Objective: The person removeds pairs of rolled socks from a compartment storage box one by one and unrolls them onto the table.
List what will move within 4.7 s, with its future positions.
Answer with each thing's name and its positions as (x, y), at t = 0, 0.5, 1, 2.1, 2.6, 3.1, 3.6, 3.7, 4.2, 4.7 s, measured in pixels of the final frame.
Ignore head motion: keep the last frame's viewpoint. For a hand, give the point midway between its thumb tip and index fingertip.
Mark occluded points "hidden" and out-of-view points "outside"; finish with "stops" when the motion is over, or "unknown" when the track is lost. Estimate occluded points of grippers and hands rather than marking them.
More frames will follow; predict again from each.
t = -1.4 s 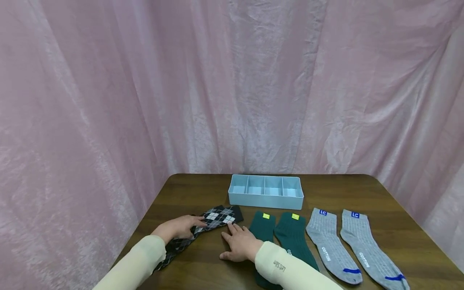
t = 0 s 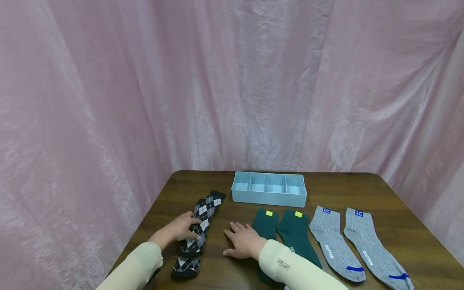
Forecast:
black argyle sock: (202, 218) (220, 221) (221, 221) (219, 221) (203, 220) (187, 225) (191, 226) (189, 226) (188, 234) (188, 239)
black argyle sock: (193, 246) (214, 247) (216, 241) stops
left hand: (199, 230) (218, 227) (206, 220) (201, 222) (186, 223) (171, 224) (193, 222) (190, 222) (192, 232) (206, 222)

